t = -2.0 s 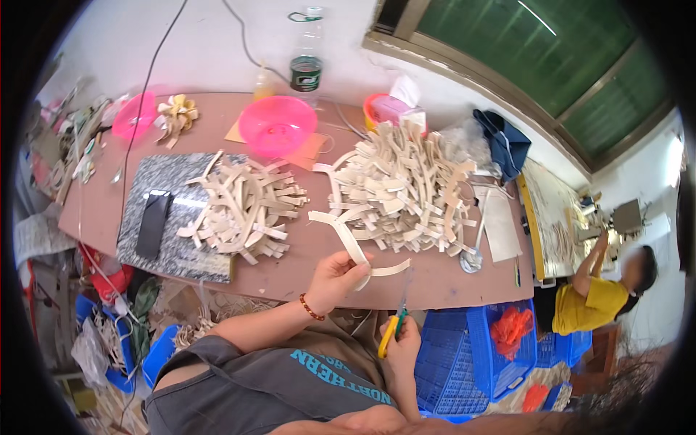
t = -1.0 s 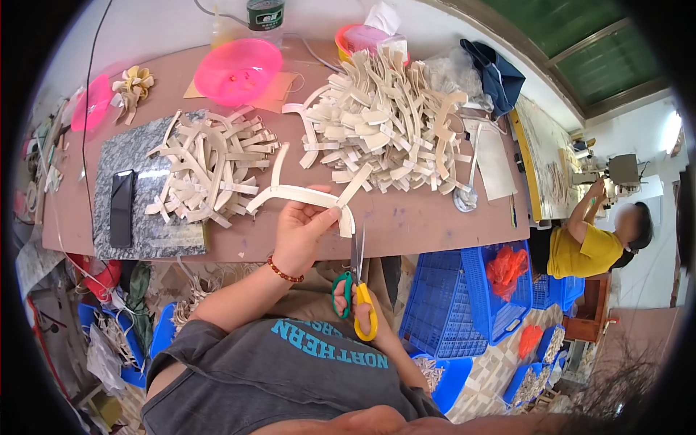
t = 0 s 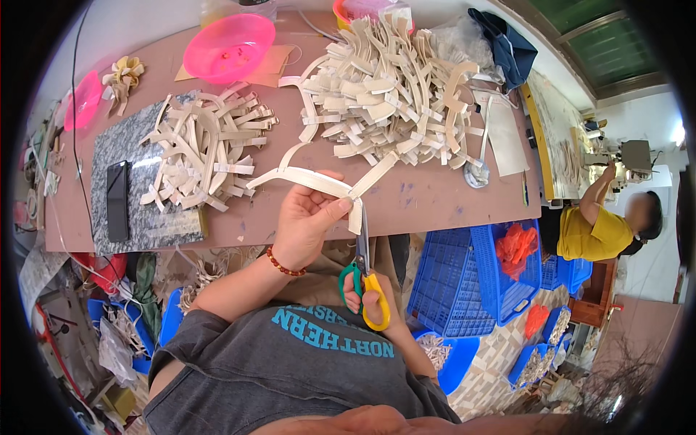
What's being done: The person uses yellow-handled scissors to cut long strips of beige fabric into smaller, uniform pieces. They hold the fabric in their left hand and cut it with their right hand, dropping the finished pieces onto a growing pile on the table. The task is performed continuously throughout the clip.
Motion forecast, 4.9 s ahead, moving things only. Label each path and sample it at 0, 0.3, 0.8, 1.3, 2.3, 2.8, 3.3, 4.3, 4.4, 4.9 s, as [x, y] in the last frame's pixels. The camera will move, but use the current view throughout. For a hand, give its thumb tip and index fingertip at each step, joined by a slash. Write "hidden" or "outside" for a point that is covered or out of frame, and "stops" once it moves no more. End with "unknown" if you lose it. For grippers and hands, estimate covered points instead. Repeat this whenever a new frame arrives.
yellow and green handled scissors: [364, 268] [368, 273] [369, 272] [367, 274] [373, 282] stops
beige branched fabric strap with buckle: [318, 182] [321, 179] [321, 181] [321, 183] [307, 202] [306, 209] [293, 222] [297, 226] stops
left hand: [344, 203]/[339, 177] [345, 207]/[343, 181] [346, 209]/[343, 182] [345, 213]/[345, 187] [340, 228]/[337, 230] [338, 233]/[336, 234] [335, 234]/[338, 236] [341, 238]/[341, 242] stops
right hand: [368, 295]/[349, 288] [362, 296]/[356, 296] [362, 291]/[356, 292] [356, 293]/[355, 293] [353, 310]/[379, 291] [355, 315]/[381, 291] [356, 314]/[380, 291] [361, 309]/[388, 280] [360, 311]/[387, 282] [359, 312]/[388, 291]

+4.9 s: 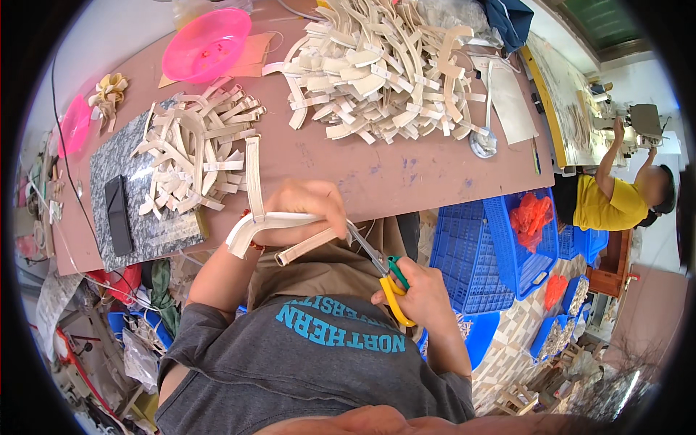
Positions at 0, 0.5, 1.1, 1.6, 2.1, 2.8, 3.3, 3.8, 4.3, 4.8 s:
beige branched fabric strap with buckle: [291, 220] [333, 177] [339, 189] [342, 194] [354, 202] [354, 205] [359, 218] [357, 220] [354, 226] [348, 232]
left hand: [337, 230]/[338, 226] [347, 203]/[338, 170] [350, 219]/[346, 179] [350, 220]/[351, 177] [353, 218]/[356, 191] [350, 211]/[352, 190] [349, 207]/[351, 191] [350, 209]/[352, 196] [348, 200]/[352, 184] [339, 207]/[349, 189]
right hand: [368, 301]/[398, 275] [369, 291]/[372, 284] [370, 288]/[366, 288] [370, 293]/[372, 290] [373, 291]/[362, 281] [369, 287]/[368, 288] [369, 284]/[361, 280] [370, 284]/[364, 282] [364, 284]/[364, 284] [356, 291]/[362, 284]

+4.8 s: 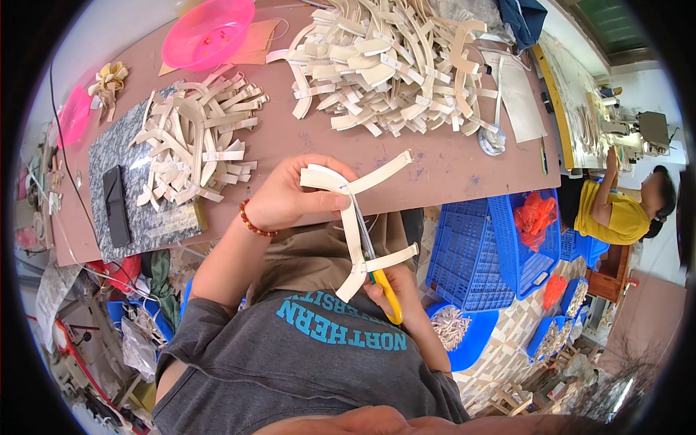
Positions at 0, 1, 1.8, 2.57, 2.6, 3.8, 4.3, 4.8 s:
yellow and green handled scissors: [375, 268] [373, 275] [378, 274] [457, 254] [458, 255] [382, 271] stops
beige branched fabric strap with buckle: [351, 228] [346, 245] [344, 248] [348, 200] [348, 200] [353, 236] [347, 244] [345, 252]
left hand: [343, 202]/[354, 183] [329, 225]/[321, 224] [331, 226]/[324, 228] [324, 167]/[332, 156] [324, 166]/[331, 155] [355, 218]/[351, 186] [355, 225]/[354, 187] [358, 236]/[358, 199]
right hand: [358, 288]/[364, 280] [352, 300]/[373, 271] [362, 297]/[379, 269] [445, 266]/[423, 252] [456, 266]/[432, 251] [365, 292]/[373, 278] [370, 298]/[371, 279] [375, 296]/[380, 286]

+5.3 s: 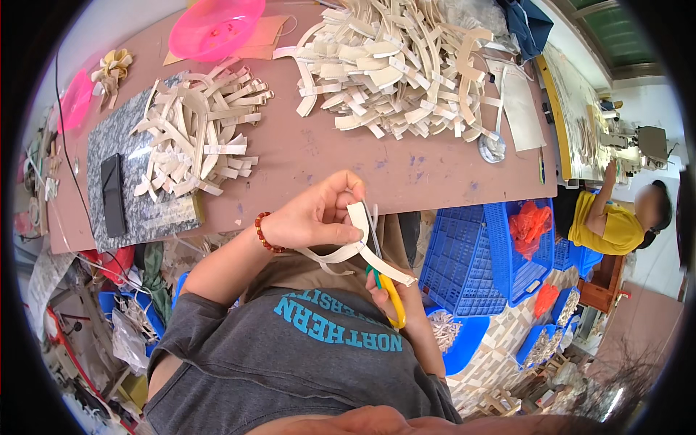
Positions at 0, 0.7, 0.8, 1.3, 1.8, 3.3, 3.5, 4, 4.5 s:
yellow and green handled scissors: [381, 272] [412, 258] [411, 258] [410, 255] [405, 245] [389, 262] [389, 264] [386, 261] [388, 268]
beige branched fabric strap with buckle: [344, 253] [308, 208] [307, 202] [244, 170] hidden hidden hidden hidden hidden
left hand: [358, 236]/[363, 201] [313, 169]/[336, 145] [308, 160]/[326, 139] [244, 132]/[248, 105] [241, 70]/[246, 53] [377, 190]/[358, 147] [372, 196]/[356, 153] [369, 196]/[349, 156] [368, 199]/[355, 157]
right hand: [367, 289]/[372, 288] [400, 271]/[392, 266] [400, 272]/[393, 266] [401, 266]/[392, 264] [389, 257]/[388, 259] [396, 295]/[365, 268] [399, 298]/[364, 270] [388, 290]/[365, 267] [402, 303]/[369, 284]

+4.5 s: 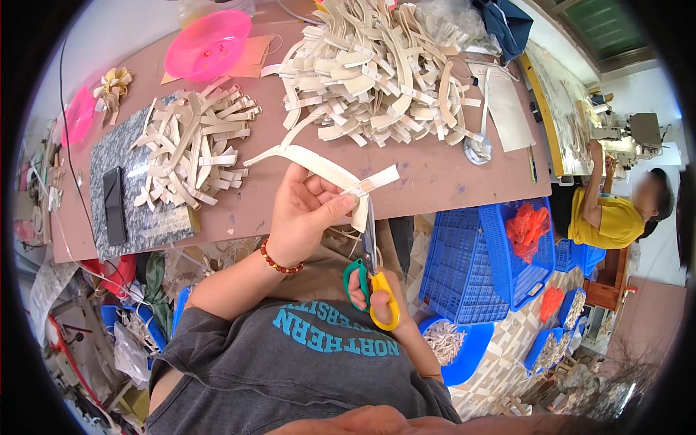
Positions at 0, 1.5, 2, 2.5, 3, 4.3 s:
yellow and green handled scissors: [372, 270] [373, 274] [372, 280] [378, 281] [379, 280] [383, 284]
beige branched fabric strap with white tab: [323, 167] [290, 213] [292, 211] [292, 208] [292, 217] [296, 228]
left hand: [347, 201]/[334, 162] [340, 230]/[337, 235] [349, 234]/[345, 232] [347, 233]/[342, 233] [341, 230]/[339, 238] [342, 237]/[342, 213]
right hand: [384, 302]/[355, 287] [350, 304]/[384, 285] [363, 308]/[365, 295] [362, 311]/[372, 295] [356, 313]/[385, 284] [363, 310]/[392, 290]

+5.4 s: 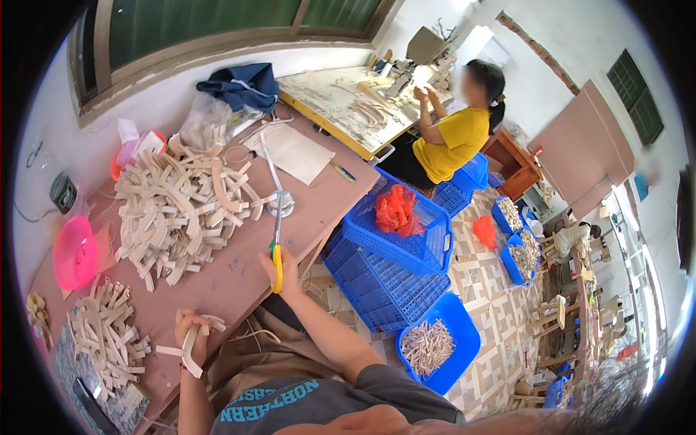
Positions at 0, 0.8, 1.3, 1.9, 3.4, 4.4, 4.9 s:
yellow and green handled scissors: [276, 246] [270, 242] [261, 246] [263, 237] outside [244, 288] [232, 274]
left hand: [208, 321]/[208, 327] [194, 312]/[197, 317] [195, 314]/[196, 315] [193, 310]/[193, 311] [197, 309]/[195, 304] [202, 319]/[199, 317] [196, 322]/[196, 322]
right hand: [261, 257]/[265, 260] [254, 248]/[262, 254] [250, 254]/[257, 255] [250, 246]/[259, 250] outside [257, 297]/[256, 280] [267, 240]/[264, 228]

